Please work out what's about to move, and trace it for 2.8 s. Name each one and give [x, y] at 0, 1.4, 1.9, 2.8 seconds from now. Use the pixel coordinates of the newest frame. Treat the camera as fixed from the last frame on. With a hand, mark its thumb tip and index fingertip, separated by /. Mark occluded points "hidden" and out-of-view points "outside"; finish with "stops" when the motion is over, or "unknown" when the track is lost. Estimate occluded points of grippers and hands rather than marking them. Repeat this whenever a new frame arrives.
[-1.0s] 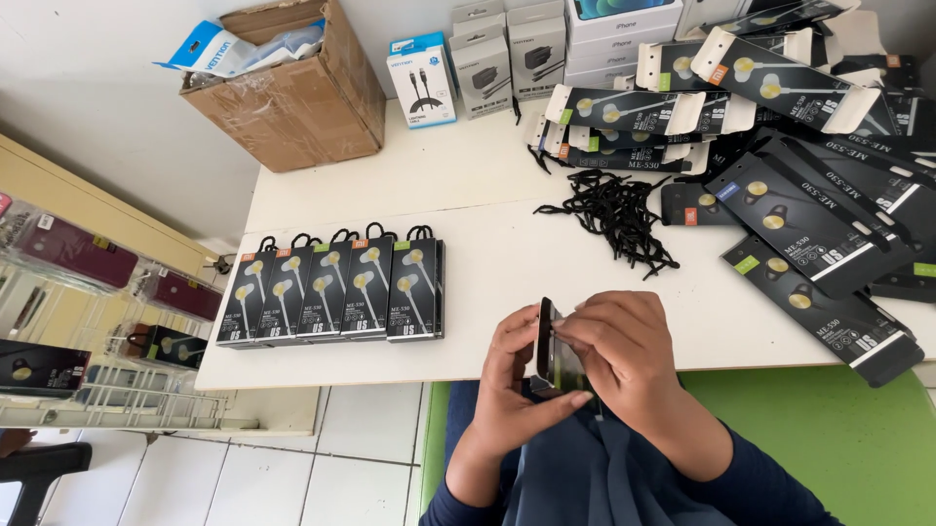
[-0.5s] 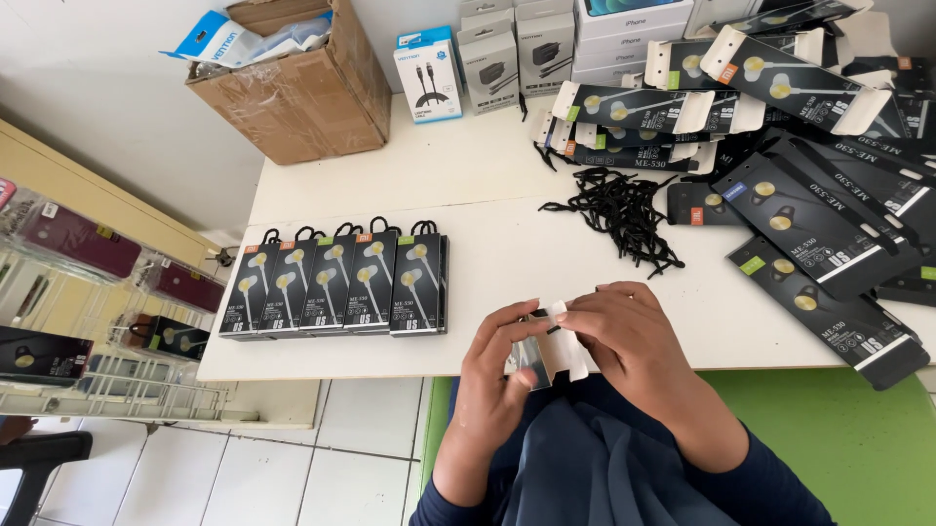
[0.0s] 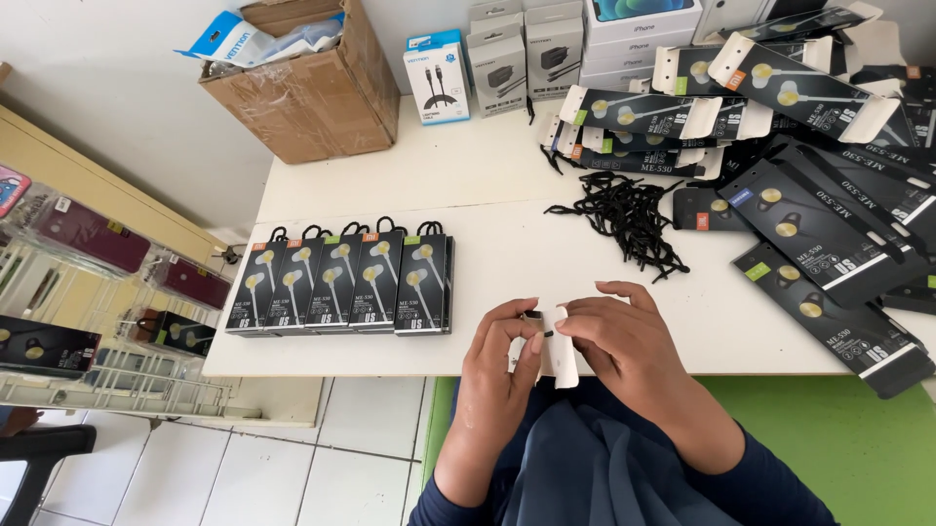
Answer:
black earphone box with white flap: [544, 348] [525, 332] [534, 346] [531, 340]
left hand: [532, 339]/[537, 337] [559, 357]/[522, 324] [574, 365]/[538, 335] [563, 351]/[535, 334]
right hand: [578, 327]/[561, 329] [583, 361]/[570, 366] [576, 330]/[574, 303] [588, 342]/[557, 319]

